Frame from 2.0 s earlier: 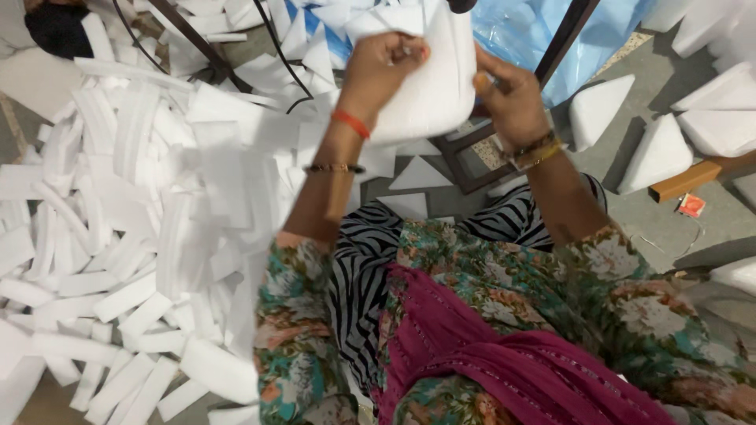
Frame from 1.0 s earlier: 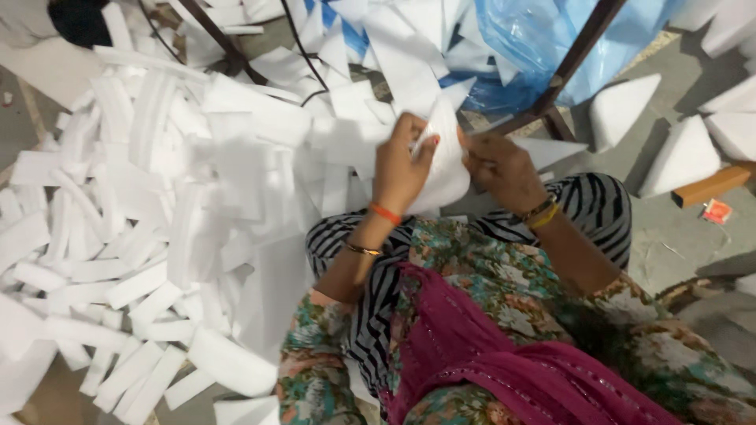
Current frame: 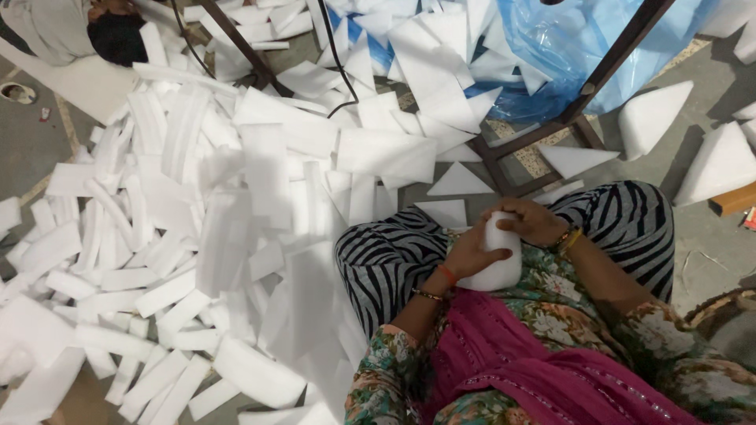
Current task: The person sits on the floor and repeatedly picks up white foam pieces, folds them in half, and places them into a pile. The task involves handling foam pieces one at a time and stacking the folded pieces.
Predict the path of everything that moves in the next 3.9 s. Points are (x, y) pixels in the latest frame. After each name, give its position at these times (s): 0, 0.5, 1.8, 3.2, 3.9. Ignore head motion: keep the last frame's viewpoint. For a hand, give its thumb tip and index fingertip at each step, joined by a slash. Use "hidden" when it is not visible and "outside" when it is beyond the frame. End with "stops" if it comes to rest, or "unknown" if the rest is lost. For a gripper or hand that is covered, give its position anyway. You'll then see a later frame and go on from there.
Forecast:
folded white foam corner cap: (496, 254) (501, 229) (488, 221) hidden hidden
white foam triangle: (458, 182) (458, 182) (458, 182) (458, 182) (484, 186)
left hand: (509, 255)/(491, 211) (508, 252)/(483, 209) (494, 240)/(471, 200) (403, 193)/(398, 185) (398, 183)/(393, 149)
right hand: (497, 224)/(487, 216) (507, 199)/(506, 198) (492, 206)/(488, 201) (546, 152)/(549, 140) (486, 206)/(494, 192)

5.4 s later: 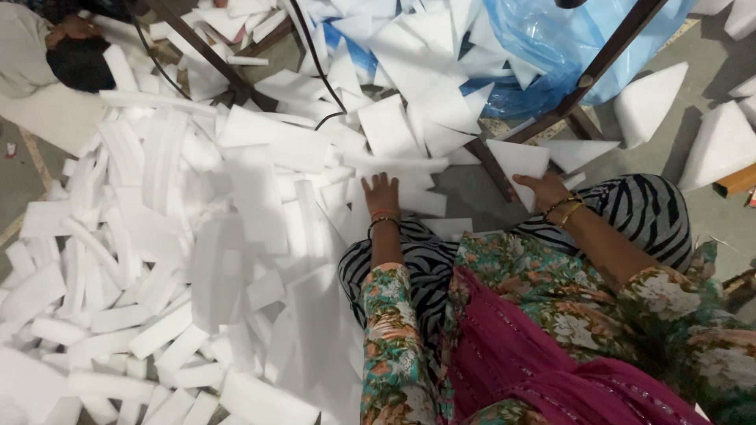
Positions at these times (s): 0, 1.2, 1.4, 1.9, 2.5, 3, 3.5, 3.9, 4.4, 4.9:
white foam triangle: (520, 165) (480, 180) (470, 200) (461, 191) (459, 188) (461, 190) (463, 191) (462, 189) (490, 163) (540, 32)
long white foam strip: (396, 166) (462, 204) (452, 223) (443, 219) (439, 220) (445, 218) (447, 219) (448, 211) (470, 188) (516, 91)
left hand: (393, 197)/(393, 172) (453, 177)/(436, 172) (442, 190)/(426, 178) (447, 192)/(423, 169) (445, 194)/(425, 169) (440, 192)/(427, 168) (437, 193)/(426, 167) (436, 189)/(423, 163) (411, 160)/(445, 128) (471, 30)/outside
right hand: (514, 176)/(512, 174) (487, 192)/(486, 164) (484, 215)/(472, 181) (477, 203)/(472, 176) (478, 204)/(470, 173) (481, 208)/(473, 176) (482, 208)/(473, 177) (480, 210)/(473, 177) (489, 173)/(487, 141) (544, 34)/outside

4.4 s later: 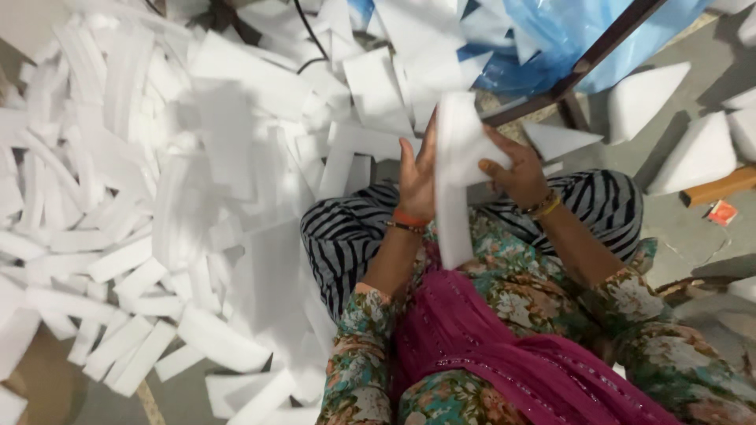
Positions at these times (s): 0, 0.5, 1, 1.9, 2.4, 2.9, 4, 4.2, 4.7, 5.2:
white foam triangle: (482, 151) (552, 10) (569, 55) (376, 157) (375, 148) (396, 144) (354, 154) (352, 155) (392, 150) hidden
long white foam strip: (452, 179) (511, 73) (512, 110) (401, 201) (401, 189) (415, 183) (402, 191) (394, 186) (421, 164) (421, 164)
white foam triangle: hidden hidden hidden (445, 94) (445, 94) (487, 147) (471, 177) (460, 201) (477, 184) (458, 172)
left hand: (401, 135)/(442, 105) outside (464, 25)/outside (371, 175)/(390, 169) (373, 174)/(389, 165) (384, 167)/(400, 158) (357, 178)/(375, 164) (353, 171)/(373, 159) (404, 174)/(387, 150) (430, 176)/(423, 150)
right hand: (481, 160)/(485, 125) (563, 16)/outside (578, 78)/(591, 9) (478, 186)/(467, 169) (457, 100)/(460, 79) (493, 147)/(508, 130) (464, 166)/(450, 169) (465, 162)/(432, 167) (477, 145)/(448, 160) (465, 134)/(443, 143)

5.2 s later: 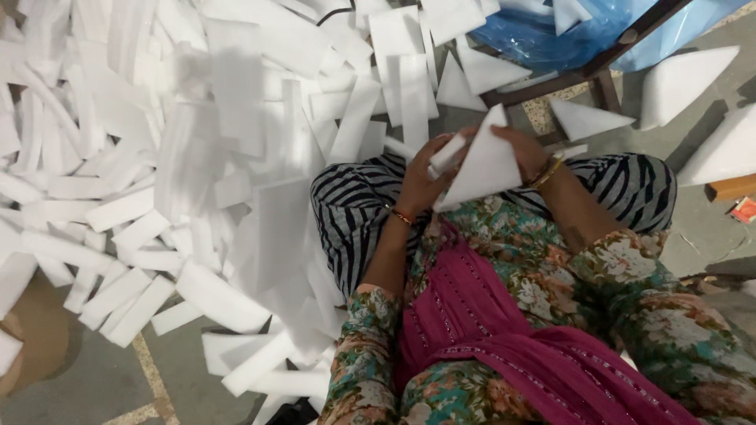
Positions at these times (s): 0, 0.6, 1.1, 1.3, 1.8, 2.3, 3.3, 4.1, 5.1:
white foam triangle: hidden hidden (413, 164) (412, 163) (416, 168) (473, 195) (474, 215) (460, 218) (463, 225)
long white foam strip: (445, 153) (397, 155) (386, 180) (386, 179) (387, 186) (455, 214) (436, 208) (433, 202) (427, 203)
white foam triangle: (484, 165) (500, 160) (497, 161) (492, 164) (477, 191) (480, 153) (482, 140) (453, 162) (449, 172)
left hand: (453, 167)/(449, 139) (337, 168)/(339, 149) (317, 170)/(331, 157) (317, 168)/(331, 155) (320, 172)/(334, 158) (418, 158)/(421, 157) (424, 158)/(414, 137) (429, 162)/(401, 132) (415, 160)/(417, 142)
right hand: (493, 126)/(468, 133) (494, 154)/(505, 149) (494, 140)/(502, 154) (488, 141)/(488, 157) (472, 162)/(466, 173) (475, 151)/(485, 128) (491, 148)/(497, 139) (470, 180)/(465, 140) (461, 182)/(458, 148)

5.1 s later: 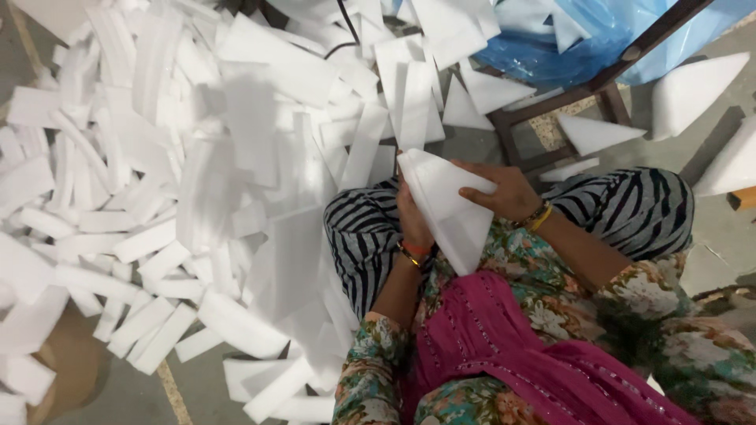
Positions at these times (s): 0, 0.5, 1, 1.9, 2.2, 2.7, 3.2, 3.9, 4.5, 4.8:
white foam triangle: (467, 236) (464, 236) (462, 236) (475, 221) (478, 224) (470, 229) (473, 223) (494, 208) (592, 117) (606, 123)
long white foam strip: (430, 216) (427, 216) (427, 216) (450, 200) (452, 199) (446, 204) (448, 200) (473, 175) (551, 78) (556, 91)
white foam triangle: (449, 185) (446, 182) (447, 182) (476, 165) (472, 166) (471, 171) (472, 164) (504, 145) (617, 26) (633, 29)
left hand: (416, 174)/(417, 157) (414, 171)/(420, 154) (406, 178)/(409, 161) (451, 168)/(436, 139) (446, 170)/(435, 140) (437, 172)/(429, 141) (445, 177)/(432, 139) (454, 153)/(465, 107) outside outside
right hand: (462, 194)/(457, 161) (461, 194)/(458, 161) (461, 198)/(457, 159) (492, 186)/(495, 150) (492, 184)/(494, 149) (489, 193)/(493, 156) (490, 189)/(495, 154) (507, 165)/(518, 127) (647, 14)/outside (672, 12)/outside

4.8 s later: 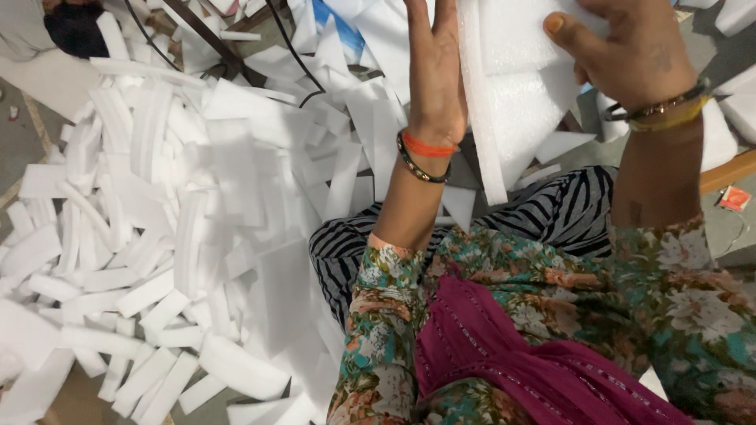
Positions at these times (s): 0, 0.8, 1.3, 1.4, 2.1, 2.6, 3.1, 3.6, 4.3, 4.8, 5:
white foam triangle: (523, 116) (448, 216) (424, 170) (429, 130) (418, 171) (439, 177) (433, 173) (424, 175) (425, 175) (428, 174) (429, 180)
long white foam strip: (477, 94) (427, 201) (448, 135) (474, 117) (406, 128) (477, 138) (468, 138) (440, 146) (465, 133) (454, 138) (445, 148)
white foam triangle: (526, 35) (440, 162) (465, 160) (480, 148) (430, 117) (452, 132) (446, 134) (427, 141) (442, 135) (439, 137) (434, 149)
left hand: (409, 12)/outside (421, 167)/(400, 141) (418, 185)/(394, 170) (418, 185)/(394, 172) (402, 179)/(393, 180) (421, 182)/(414, 175) (423, 182)/(412, 170) (424, 182)/(403, 166) (416, 179)/(401, 164) stops
right hand: (552, 19)/(557, 8) (451, 179)/(453, 145) (469, 161)/(473, 155) (472, 160)/(474, 157) (456, 174)/(456, 170) (466, 157)/(486, 131) (465, 160)/(476, 131) (454, 172)/(450, 146) (462, 161)/(474, 126) (459, 162)/(460, 130) (454, 175)/(452, 146)

